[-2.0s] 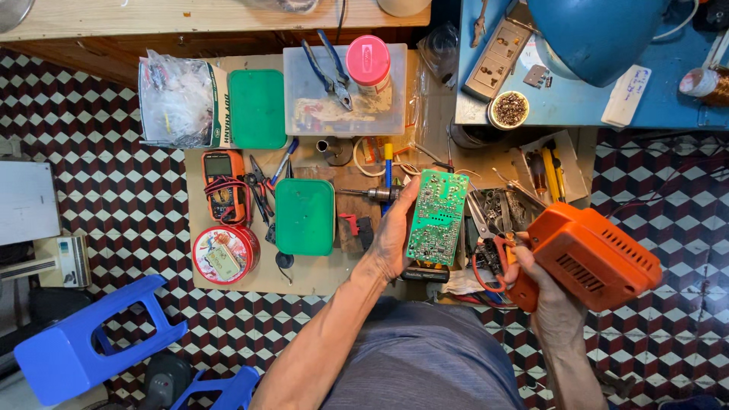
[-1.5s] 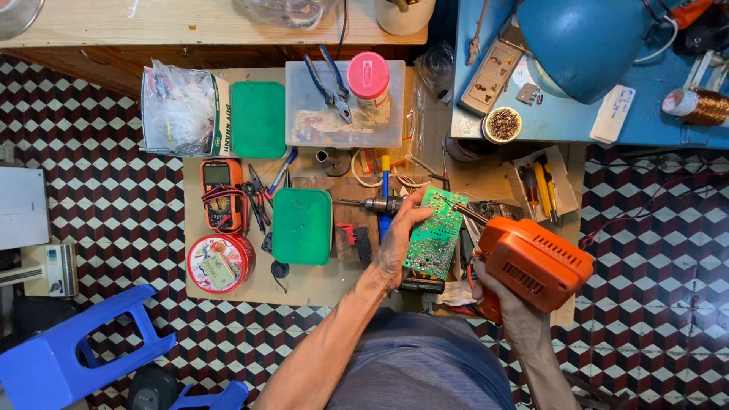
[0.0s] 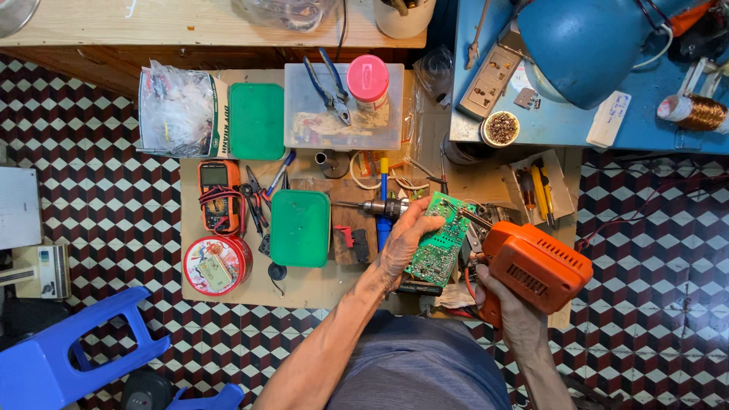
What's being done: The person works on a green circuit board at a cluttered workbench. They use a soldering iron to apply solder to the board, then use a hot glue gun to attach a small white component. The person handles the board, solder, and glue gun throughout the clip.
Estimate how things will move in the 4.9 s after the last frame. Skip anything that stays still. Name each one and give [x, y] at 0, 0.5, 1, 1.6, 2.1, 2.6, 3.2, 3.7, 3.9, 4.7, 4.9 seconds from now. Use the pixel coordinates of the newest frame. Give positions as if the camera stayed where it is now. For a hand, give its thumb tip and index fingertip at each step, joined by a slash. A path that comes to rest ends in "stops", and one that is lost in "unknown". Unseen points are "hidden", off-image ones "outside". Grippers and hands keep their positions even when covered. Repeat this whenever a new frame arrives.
left hand: [438, 218]/[444, 200] [439, 219]/[444, 198] [439, 216]/[443, 200] [423, 204]/[443, 196] [431, 197]/[456, 209] [430, 196]/[459, 208] [427, 193]/[452, 203] [429, 197]/[453, 210] stops

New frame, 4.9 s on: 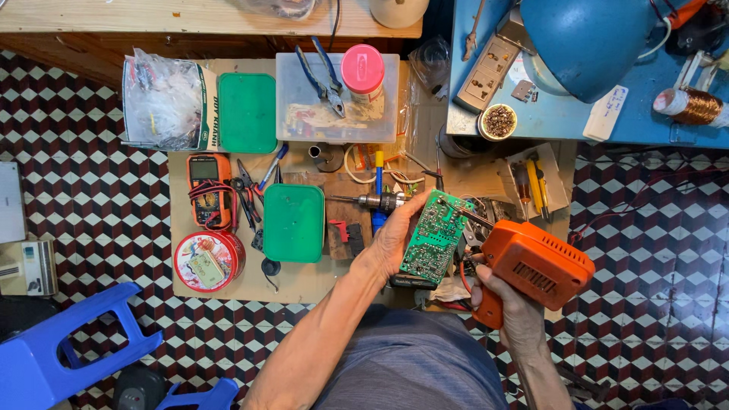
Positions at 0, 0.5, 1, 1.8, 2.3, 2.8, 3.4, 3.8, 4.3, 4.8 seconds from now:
green circuit board: [435, 237] [437, 234] [438, 233] [435, 234] [440, 235] [417, 227] [419, 240] [419, 264] [409, 275] [410, 273]
orange soldering gun: [532, 266] [530, 269] [531, 268] [531, 264] [533, 266] [535, 270] [508, 272] [507, 285] [485, 280] [476, 275]
left hand: [429, 190]/[452, 202] [429, 186]/[450, 200] [428, 186]/[450, 199] [427, 186]/[444, 201] [428, 194]/[450, 201] [405, 202]/[412, 199] [408, 221]/[409, 209] [403, 242]/[411, 235] [393, 260]/[396, 247] [392, 258]/[396, 248]
right hand: [483, 272]/[482, 254] [482, 274]/[479, 259] [481, 273]/[480, 257] [482, 272]/[479, 256] [484, 271]/[482, 255] [490, 273]/[490, 256] [473, 278]/[468, 271] [471, 294]/[468, 291] [461, 297]/[458, 296] [451, 293]/[452, 299]

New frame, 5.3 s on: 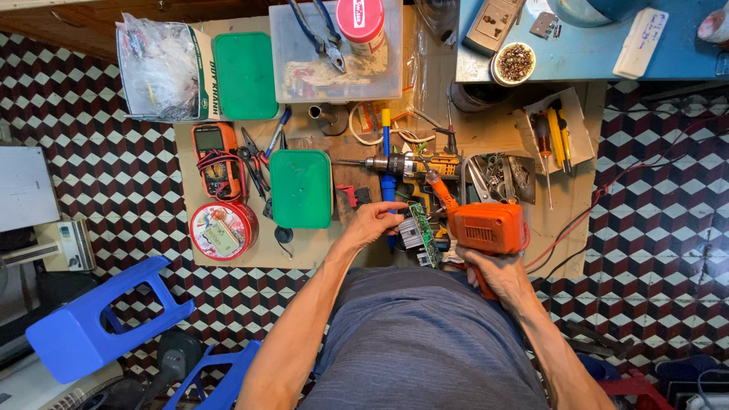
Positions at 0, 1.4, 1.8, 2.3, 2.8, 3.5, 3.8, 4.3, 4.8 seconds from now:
left hand: [401, 219]/[405, 207] [398, 225]/[404, 208] [398, 226]/[404, 209] [398, 226]/[404, 208] [397, 226]/[405, 208] [402, 225]/[408, 208] [410, 230]/[406, 209] [412, 225]/[411, 208] [417, 218]/[414, 207]

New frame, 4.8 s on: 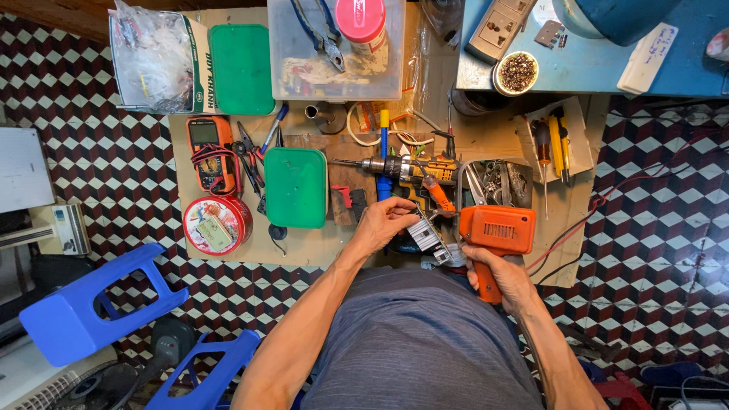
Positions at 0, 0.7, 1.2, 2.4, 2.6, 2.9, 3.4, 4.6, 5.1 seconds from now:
green circuit board: [428, 235] [431, 233] [441, 235] [399, 173] [352, 151] [302, 161] [339, 176] [368, 206] [378, 203]
orange soldering gun: [498, 235] [499, 234] [582, 193] [575, 130] stops
small blue-handled tool: hidden hidden [492, 271] [492, 271] [492, 271] [492, 271] [492, 271] hidden [569, 279]
left hand: [416, 219]/[414, 207] [419, 216]/[415, 203] [429, 227]/[425, 219] [387, 187]/[381, 171] [342, 170]/[334, 154] [294, 172]/[288, 158] [326, 183]/[321, 169] [358, 213]/[353, 199] [370, 213]/[364, 197]
right hand: [469, 250]/[466, 251] [474, 248]/[468, 248] [566, 215]/[619, 205] [432, 228]/[438, 203] [429, 236]/[430, 234] [393, 266]/[394, 259] [487, 283]/[494, 274] [516, 256]/[520, 245] [548, 276]/[557, 271]

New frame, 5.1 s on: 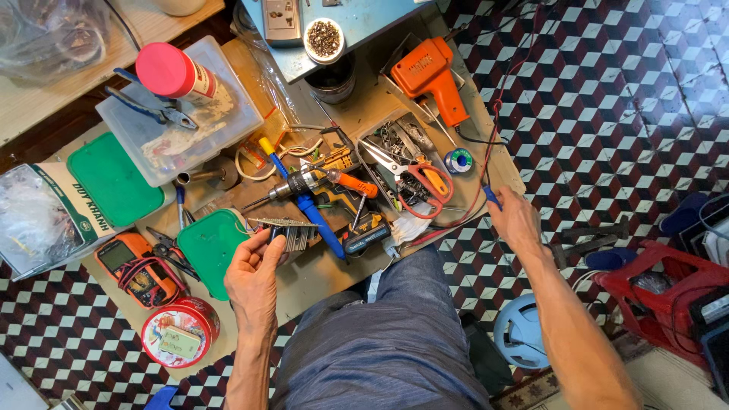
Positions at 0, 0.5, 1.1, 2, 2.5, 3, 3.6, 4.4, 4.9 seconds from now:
green circuit board: [284, 229] [306, 221] [316, 193] [308, 123] [293, 101] [299, 97] [309, 124] [307, 124] [286, 130]
small blue-handled tool: [491, 196] [463, 193] hidden hidden hidden hidden hidden hidden hidden
left hand: [278, 241]/[271, 231] [297, 234]/[290, 223] [303, 212]/[296, 199] [279, 128]/[290, 125] [297, 111]/[292, 104] [302, 104]/[288, 93] [287, 109]/[293, 103] [285, 107]/[295, 107] [255, 110]/[265, 108]
right hand: [489, 204]/[494, 195] [458, 206]/[457, 198] [452, 188]/[443, 185] [347, 115]/[339, 108] [322, 101]/[308, 90] [335, 104]/[322, 103] [348, 116]/[332, 124] [337, 115]/[325, 120] [303, 124]/[293, 124]

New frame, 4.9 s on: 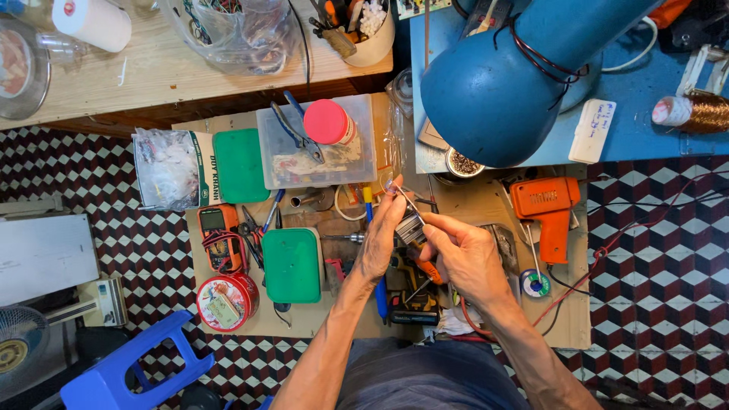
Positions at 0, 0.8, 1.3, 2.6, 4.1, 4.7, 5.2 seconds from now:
green circuit board: [410, 220] [408, 215] [415, 214] [408, 236] [432, 251] [444, 260] [446, 264]
left hand: [394, 198]/[398, 180] [389, 184]/[411, 185] [401, 196]/[406, 173] [389, 265]/[385, 248] [390, 277]/[397, 267] [412, 288]/[418, 279] [412, 286]/[417, 277]
right hand: [430, 229]/[418, 216] [424, 216]/[410, 200] [431, 227]/[421, 218] [391, 274]/[399, 261] [432, 254]/[467, 249] [445, 268]/[475, 251] [446, 271]/[471, 254]

